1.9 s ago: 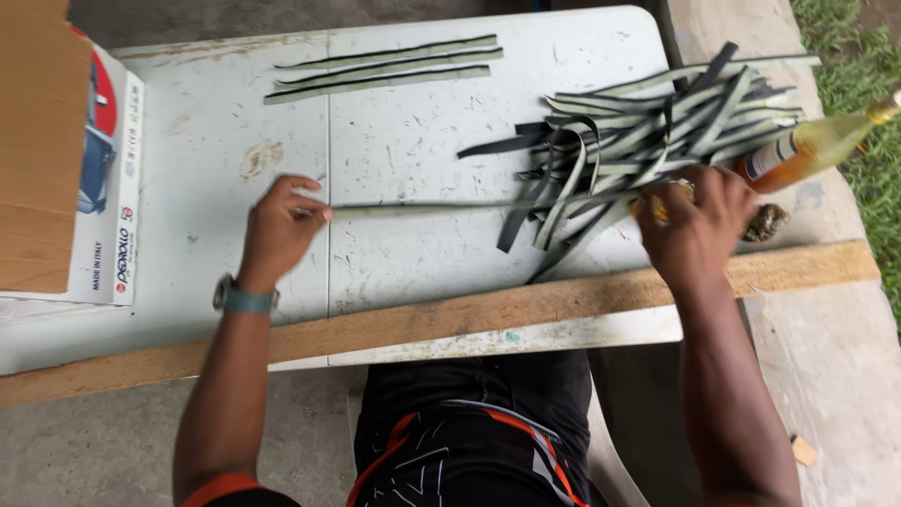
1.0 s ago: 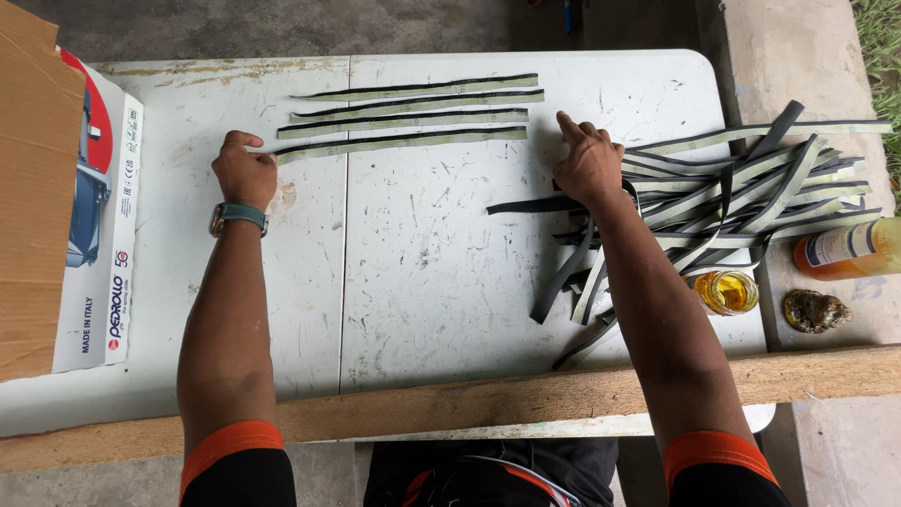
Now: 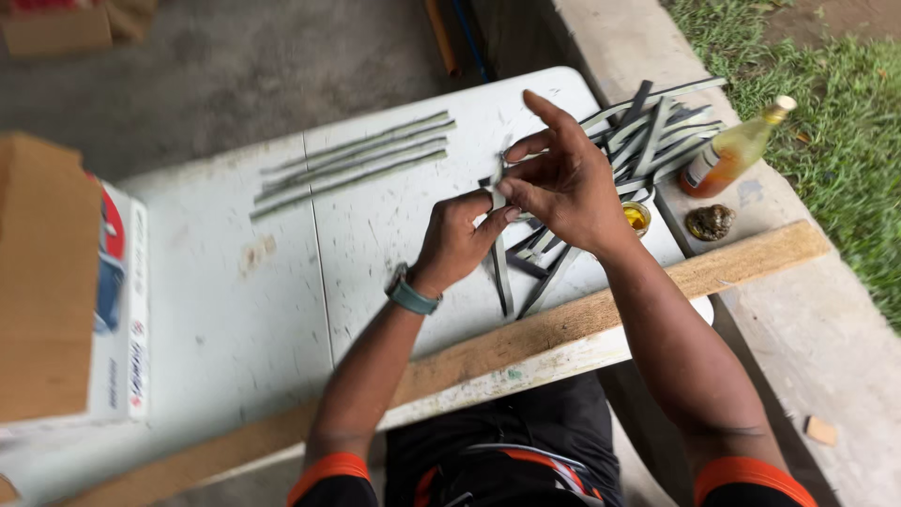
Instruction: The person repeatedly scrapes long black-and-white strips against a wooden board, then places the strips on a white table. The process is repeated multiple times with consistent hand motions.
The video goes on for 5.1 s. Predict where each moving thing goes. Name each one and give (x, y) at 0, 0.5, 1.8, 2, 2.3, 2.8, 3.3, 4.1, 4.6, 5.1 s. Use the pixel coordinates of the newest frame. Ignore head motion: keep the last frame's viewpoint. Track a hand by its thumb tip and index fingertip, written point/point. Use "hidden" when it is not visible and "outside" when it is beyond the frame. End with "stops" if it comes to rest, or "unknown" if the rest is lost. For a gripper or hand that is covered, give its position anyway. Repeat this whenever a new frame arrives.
black-and-white strip: (498, 225) (439, 279) (580, 343) (589, 344) (591, 342) (588, 348) (588, 342) stops
left hand: (517, 214)/(508, 203) (376, 258)/(381, 246) (466, 372)/(466, 370) (465, 376)/(464, 373) (470, 373)/(464, 364) (463, 377)/(460, 358) (463, 381)/(461, 366) (477, 376)/(478, 367) (478, 378)/(479, 369) (472, 371)/(467, 361)
right hand: (507, 192)/(532, 102) (615, 345)/(595, 288) (680, 252)/(651, 245) (705, 249)/(651, 240) (741, 324)/(738, 264) (731, 367)/(744, 293) (691, 377)/(691, 302) (685, 284)/(668, 246) (703, 250)/(660, 237) (635, 421)/(625, 321)

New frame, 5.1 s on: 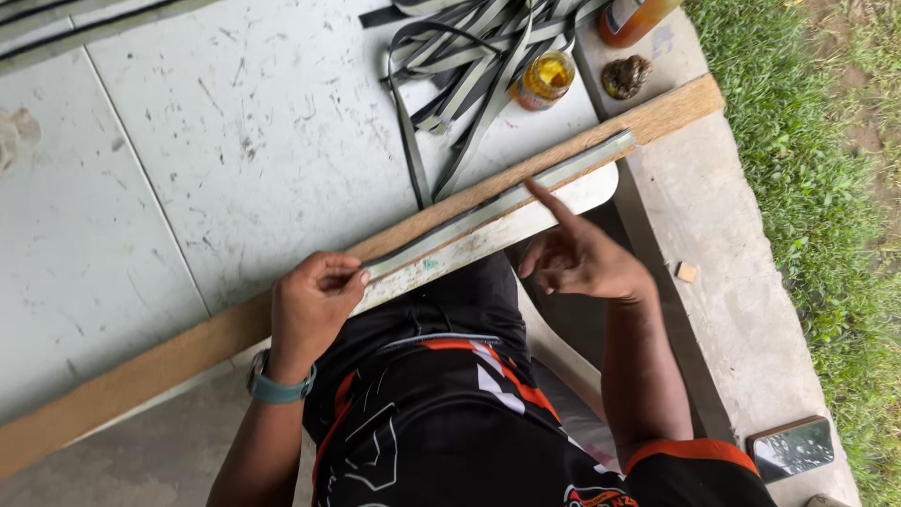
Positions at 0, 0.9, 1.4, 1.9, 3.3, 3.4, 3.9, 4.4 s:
black-and-white strip: (496, 207) (502, 196) (496, 207) (485, 189) (496, 198) (501, 197) (495, 199) (494, 192)
left hand: (365, 271)/(356, 260) (321, 262)/(295, 232) (339, 269)/(311, 242) (367, 270)/(341, 224) (357, 279)/(325, 240) (345, 274)/(320, 239) (351, 277)/(323, 244) (366, 278)/(351, 268)
right hand: (547, 287)/(530, 184) (432, 315)/(419, 238) (515, 155)/(524, 132) (557, 80)/(553, 63) (426, 314)/(413, 236) (421, 319)/(408, 243) (406, 319)/(388, 262) (483, 249)/(473, 201)

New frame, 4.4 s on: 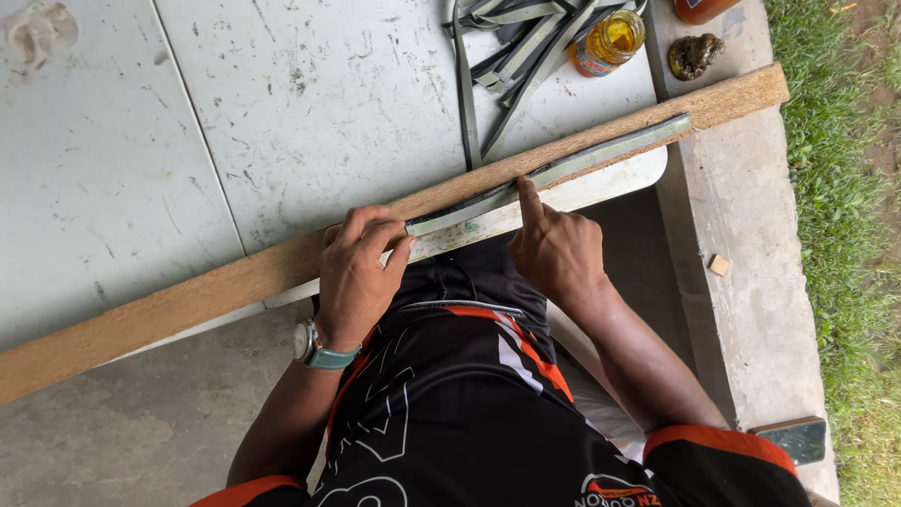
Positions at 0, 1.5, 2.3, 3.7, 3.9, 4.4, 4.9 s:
black-and-white strip: (549, 175) (469, 161) outside outside stops
black-and-white strip: (456, 31) (456, 31) (456, 31) (456, 31) (456, 31) (520, 98) (581, 174)
left hand: (415, 244)/(401, 230) (355, 174)/(336, 142) outside outside outside (500, 54)/(499, 56) (544, 201)/(552, 196)
right hand: (534, 230)/(532, 180) (569, 172)/(537, 103) (413, 4)/outside (499, 28)/outside (493, 113)/(510, 14) (539, 150)/(581, 13) (605, 175)/(561, 104)

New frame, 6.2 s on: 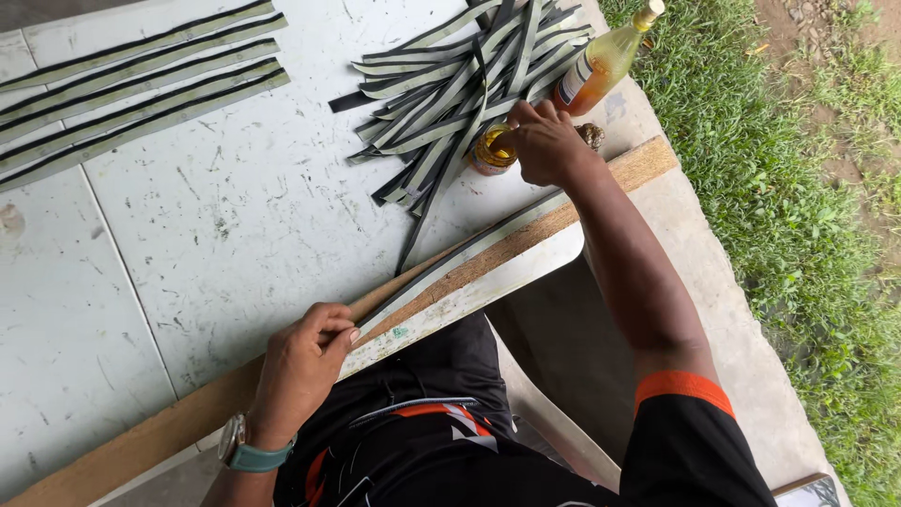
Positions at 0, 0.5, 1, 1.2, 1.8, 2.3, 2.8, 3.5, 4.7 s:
black-and-white strip: (458, 256) (452, 264) (452, 268) (464, 264) (477, 258) (473, 259) (475, 264) (461, 277) (476, 268)
left hand: (353, 330)/(348, 312) (331, 346)/(321, 321) (330, 339)/(318, 324) (334, 335)/(319, 322) (361, 341)/(352, 316) (356, 341)/(343, 319) (355, 347)/(351, 333) (357, 347)/(358, 334) (352, 333)/(342, 315)
right hand: (533, 156)/(493, 150) (582, 178)/(544, 158) (591, 202)/(595, 133) (603, 192)/(603, 134) (603, 191)/(626, 122) (585, 252)/(602, 186) (576, 250)/(590, 183) (558, 180)/(525, 143) (531, 309)/(519, 228)

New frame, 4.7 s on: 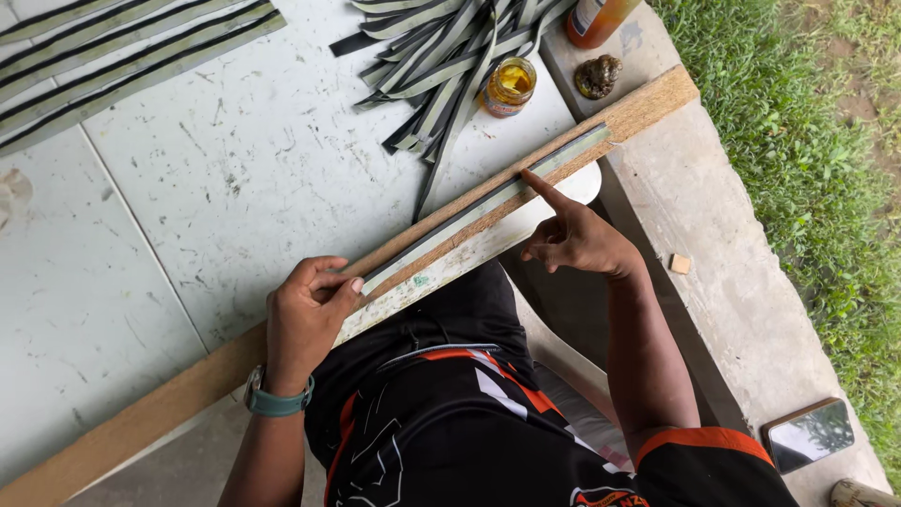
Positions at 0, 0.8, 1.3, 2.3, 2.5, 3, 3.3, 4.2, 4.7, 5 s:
black-and-white strip: (481, 213) (473, 208) (464, 213) (473, 202) (474, 199) (477, 199) (473, 196) (481, 200) (491, 206) (472, 195)
left hand: (357, 280)/(345, 261) (332, 277)/(319, 262) (335, 277)/(325, 266) (366, 284)/(359, 274) (369, 285)/(360, 276) (361, 288)/(352, 276) (359, 285)/(351, 275) (359, 282)/(352, 272) (357, 287)/(348, 277) (334, 277)/(326, 268)
right hand: (538, 252)/(525, 170) (451, 302)/(420, 233) (406, 326)/(375, 274) (531, 98)/(525, 80) (531, 88)/(521, 71) (495, 267)/(492, 183) (453, 286)/(430, 223) (532, 227)/(514, 178) (618, 170)/(621, 124) (599, 149)/(601, 128)

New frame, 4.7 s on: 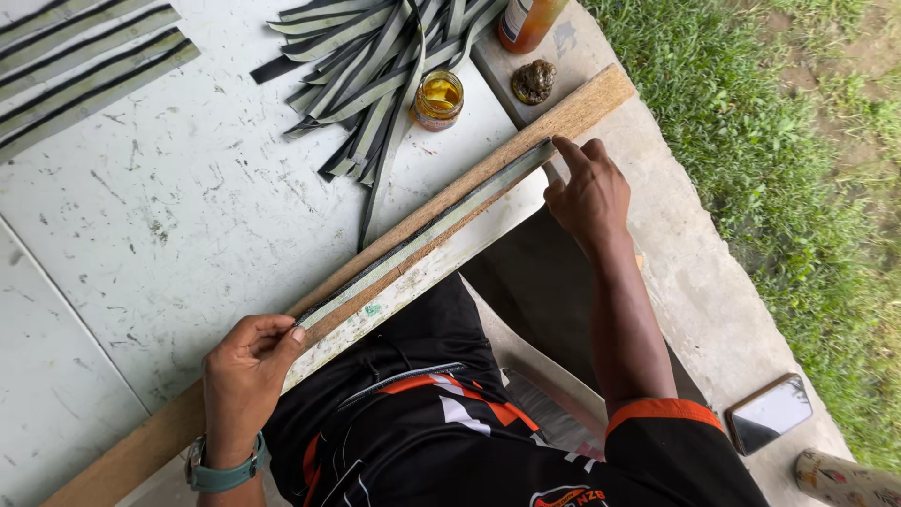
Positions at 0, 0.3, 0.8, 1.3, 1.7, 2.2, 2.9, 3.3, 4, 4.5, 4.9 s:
black-and-white strip: (427, 237) (403, 229) (82, 147) (27, 150) (9, 158) (9, 134) (31, 132) stops
black-and-white strip: (403, 113) (403, 113) (403, 113) (403, 113) (403, 113) (403, 113) (413, 102) (383, 127) (432, 204) (423, 224) (428, 218)
left hand: (299, 331)/(290, 321) (271, 325)/(262, 316) outside outside outside outside (45, 146)/(28, 130) (389, 113)/(396, 114) (319, 287)/(315, 273) (314, 299)/(299, 287) (307, 301)/(303, 289)
right hand: (557, 184)/(554, 139) (535, 167)/(533, 146) (282, 74)/(255, 61) (242, 101)/(184, 13) (220, 125)/(149, 30) (215, 115)/(132, 42) (422, 14)/outside (382, 73)/outside (540, 121)/(554, 60) (492, 107)/(446, 95) (476, 91)/(431, 94)

